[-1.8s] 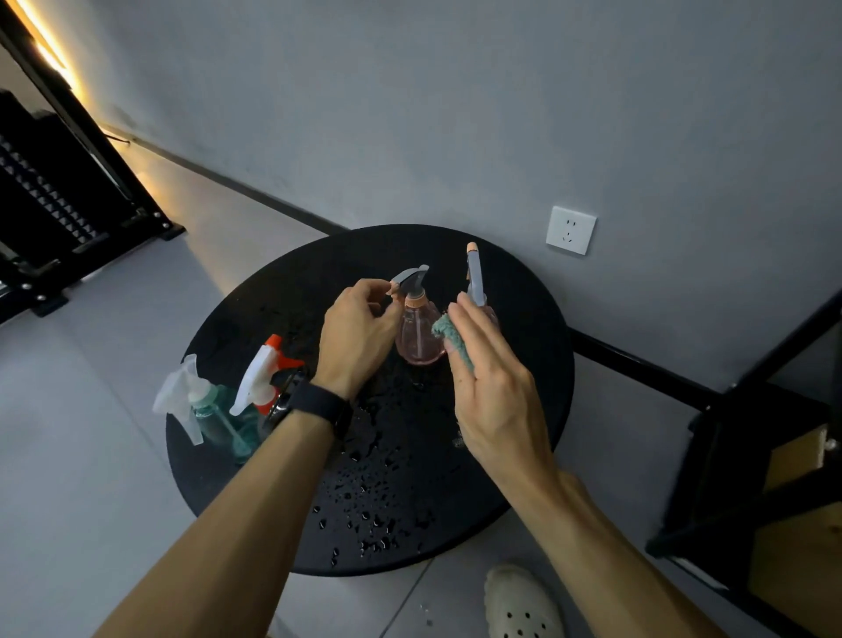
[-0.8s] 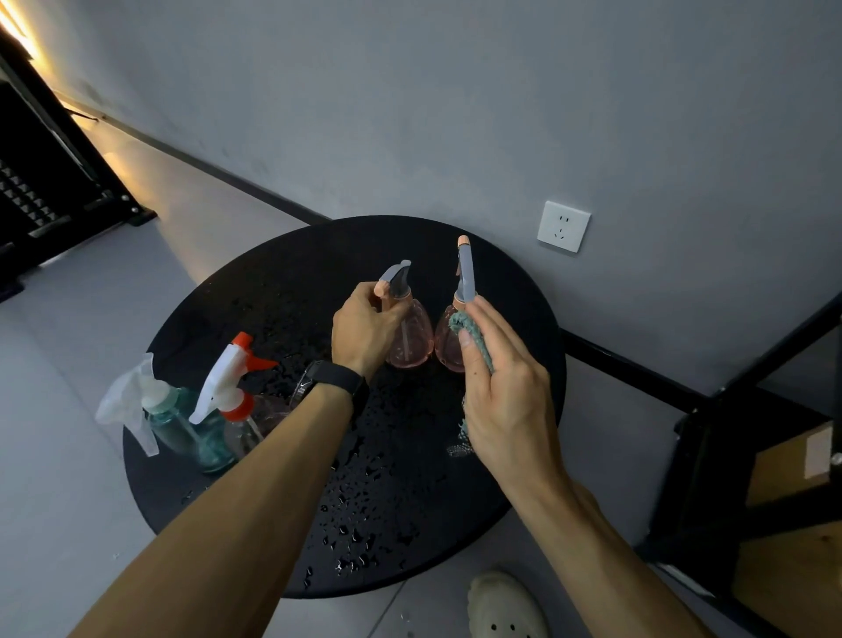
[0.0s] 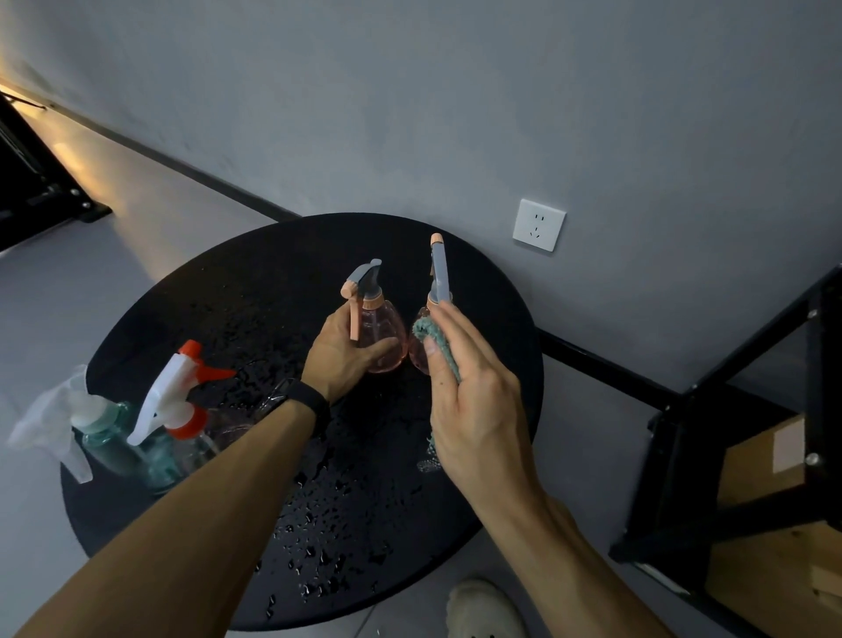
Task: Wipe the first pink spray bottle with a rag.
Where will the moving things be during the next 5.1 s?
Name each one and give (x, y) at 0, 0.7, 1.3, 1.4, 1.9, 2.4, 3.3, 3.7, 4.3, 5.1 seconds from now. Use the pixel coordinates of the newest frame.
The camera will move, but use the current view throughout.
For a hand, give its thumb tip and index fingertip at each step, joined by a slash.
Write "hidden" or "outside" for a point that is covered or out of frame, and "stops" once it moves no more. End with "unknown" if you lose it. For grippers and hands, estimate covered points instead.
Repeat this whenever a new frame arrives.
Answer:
pink spray bottle with grey trigger head: (376, 325) (329, 360) (168, 484) (133, 497) (45, 542) (89, 523) (57, 530) (19, 500) (59, 507) (29, 518)
green rag: (434, 342) (413, 346) (265, 388) (240, 396) (185, 436) (195, 406) (244, 366) (222, 384) (272, 345) (280, 343)
left hand: (396, 343)/(374, 308) (371, 353)/(344, 331) (275, 398)/(290, 349) (250, 395)/(285, 354) (242, 400)/(259, 390) (211, 397)/(272, 371) (228, 400)/(285, 381) (169, 378)/(227, 368) (256, 415)/(260, 374) (222, 404)/(275, 381)
right hand: (430, 344)/(432, 304) (409, 347)/(413, 303) (237, 386)/(250, 310) (206, 400)/(227, 315) (147, 466)/(179, 359) (180, 415)/(203, 312) (227, 364)/(254, 291) (203, 397)/(239, 317) (259, 343)/(279, 289) (269, 340)/(278, 290)

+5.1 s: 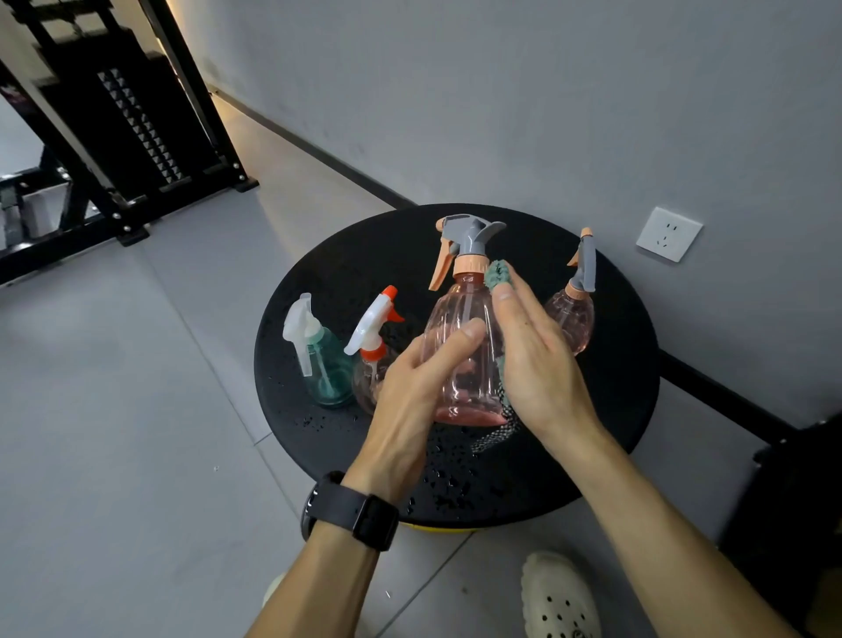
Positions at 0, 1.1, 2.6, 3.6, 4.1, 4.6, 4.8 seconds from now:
pink spray bottle with grey trigger head: (467, 335) (449, 324) (467, 338) (443, 328) (440, 328) (441, 334) (428, 328)
green rag: (499, 289) (487, 304) (477, 295) (429, 328) (440, 310) (452, 314) (443, 323)
left hand: (482, 318)/(486, 318) (462, 312)/(432, 304) (456, 313)/(482, 325) (426, 317)/(471, 312) (421, 313)/(456, 305) (430, 309)/(466, 300) (410, 301)/(451, 297)
right hand: (502, 283)/(495, 251) (490, 298)/(488, 267) (476, 298)/(490, 244) (434, 337)/(444, 276) (445, 318)/(453, 258) (452, 321)/(463, 260) (445, 337)/(456, 274)

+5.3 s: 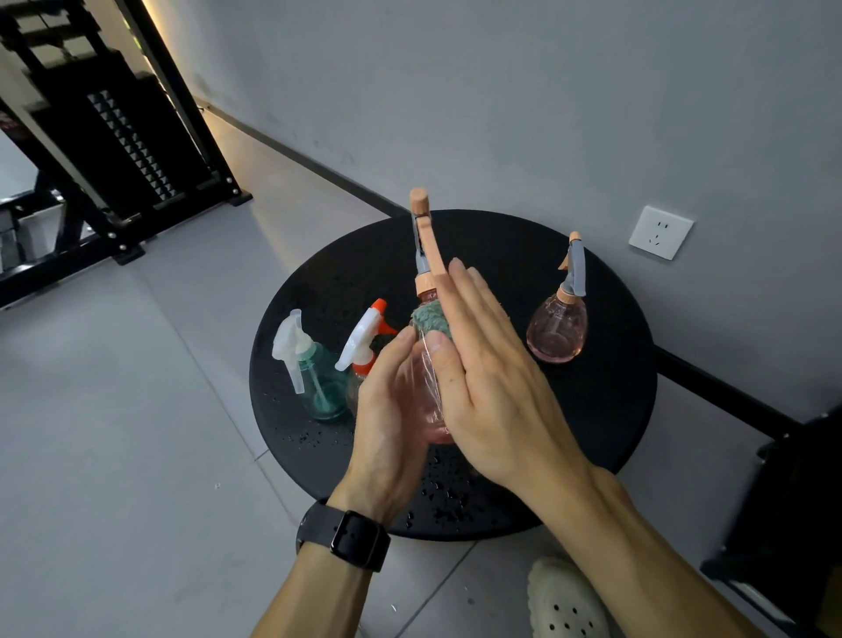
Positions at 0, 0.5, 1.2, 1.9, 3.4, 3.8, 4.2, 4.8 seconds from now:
pink spray bottle with grey trigger head: (426, 345) (424, 342) (413, 341) (426, 356) (481, 409) (465, 397) (494, 405) (476, 384)
green rag: (430, 322) (412, 351) (411, 349) (435, 326) (491, 270) (464, 312) (510, 266) (501, 299)
left hand: (415, 329)/(460, 318) (407, 335)/(449, 317) (394, 328)/(440, 321) (408, 323)/(448, 315) (488, 394)/(499, 363) (470, 374)/(484, 353) (502, 399)/(505, 379) (501, 372)/(485, 345)
right hand: (436, 332)/(441, 266) (417, 364)/(428, 296) (415, 362)/(428, 298) (434, 339)/(447, 273) (501, 284)/(515, 218) (487, 348)/(482, 264) (529, 290)/(536, 214) (515, 328)/(525, 250)

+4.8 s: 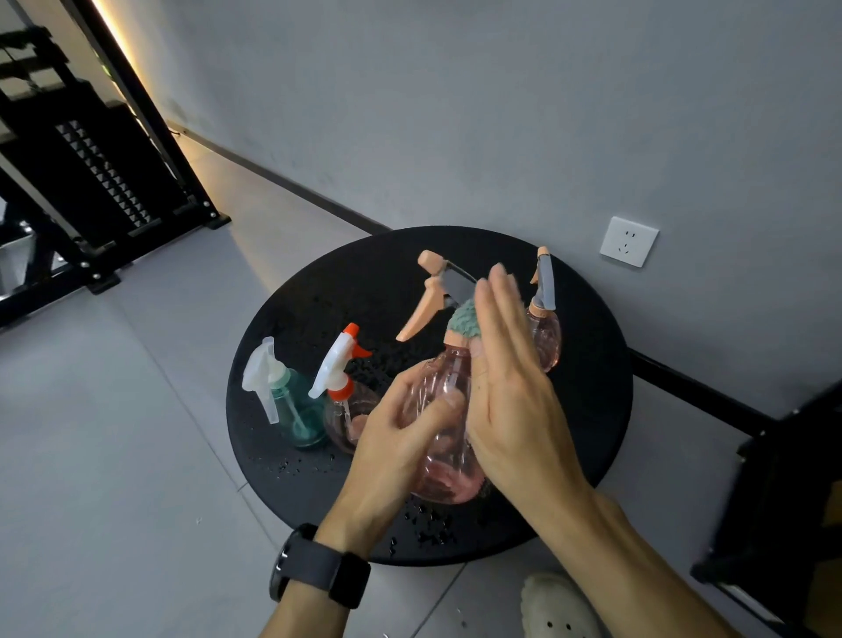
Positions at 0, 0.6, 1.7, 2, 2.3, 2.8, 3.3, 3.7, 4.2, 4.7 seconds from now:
pink spray bottle with grey trigger head: (446, 408) (421, 394) (426, 394) (430, 398) (433, 405) (424, 395) (405, 405) (409, 391) (412, 395) (407, 389)
green rag: (464, 322) (416, 357) (451, 337) (448, 339) (443, 342) (476, 338) (390, 356) (436, 344) (423, 346) (480, 386)
left hand: (468, 395)/(455, 367) (455, 401)/(418, 359) (420, 365)/(429, 367) (415, 366)/(443, 358) (451, 403)/(455, 365) (453, 430)/(419, 363) (446, 421)/(437, 396) (444, 419)/(417, 368) (451, 422)/(427, 373) (424, 405)/(392, 361)
right hand: (481, 350)/(484, 274) (450, 383)/(425, 311) (461, 354)/(457, 293) (458, 352)/(450, 293) (455, 363)/(446, 293) (489, 339)/(494, 277) (434, 374)/(399, 301) (454, 361)/(438, 296) (447, 369)/(426, 298) (483, 340)/(476, 290)

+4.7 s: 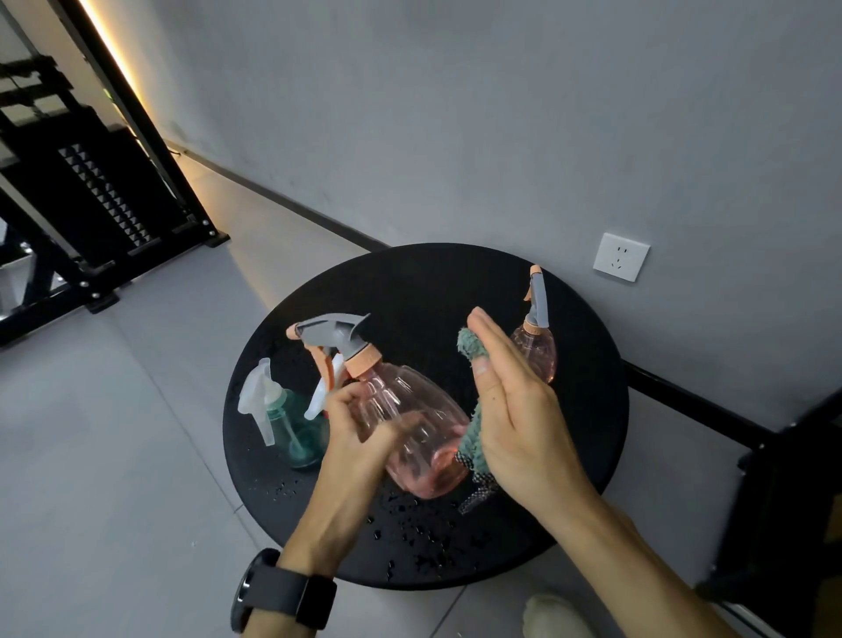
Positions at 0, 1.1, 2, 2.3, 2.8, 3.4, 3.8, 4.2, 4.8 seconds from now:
pink spray bottle with grey trigger head: (401, 410) (437, 470) (434, 465) (448, 472) (433, 475) (428, 460) (415, 432) (374, 377) (366, 366)
green rag: (474, 408) (445, 347) (441, 352) (462, 343) (459, 344) (454, 362) (455, 366) (477, 379) (385, 353)
left hand: (418, 427)/(387, 382) (433, 407)/(458, 415) (423, 411)/(461, 423) (454, 430)/(475, 436) (439, 411)/(441, 413) (422, 406)/(442, 402) (398, 381)/(424, 391) (338, 335)/(367, 339) (327, 337)/(417, 310)
right hand: (475, 362)/(468, 312) (458, 364)/(451, 301) (459, 372)/(444, 312) (477, 358)/(469, 300) (464, 359)/(466, 300) (461, 372)/(460, 321) (465, 369)/(457, 324) (489, 331)/(484, 283) (397, 367)/(402, 297)

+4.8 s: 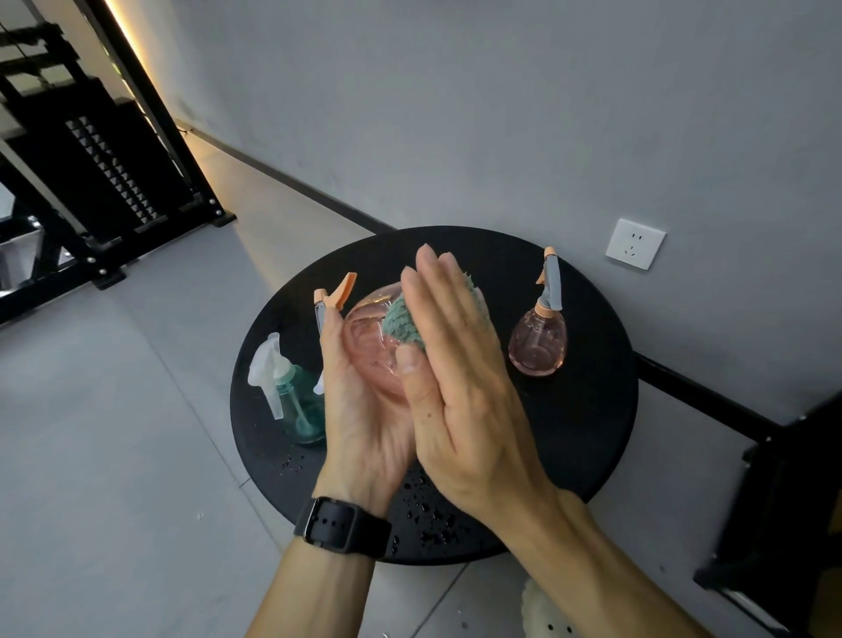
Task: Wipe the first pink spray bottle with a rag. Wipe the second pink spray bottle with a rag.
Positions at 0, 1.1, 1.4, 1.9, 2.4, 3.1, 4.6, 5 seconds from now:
pink spray bottle with grey trigger head: (379, 339) (398, 340) (405, 351) (425, 372) (439, 384) (434, 384) (419, 373) (422, 373)
green rag: (403, 322) (466, 300) (488, 332) (516, 347) (530, 347) (533, 355) (529, 359) (570, 358)
left hand: (340, 309)/(432, 284) (354, 302)/(423, 301) (368, 299)/(417, 307) (440, 326)/(432, 336) (460, 357)/(445, 375) (445, 363)/(433, 369) (439, 374)/(392, 354) (456, 395)/(422, 385)
right hand: (415, 336)/(421, 265) (469, 304)/(477, 245) (507, 297)/(485, 268) (540, 289)/(537, 245) (566, 284)/(539, 258) (574, 289)/(552, 262) (567, 296)/(546, 270) (623, 296)/(595, 279)

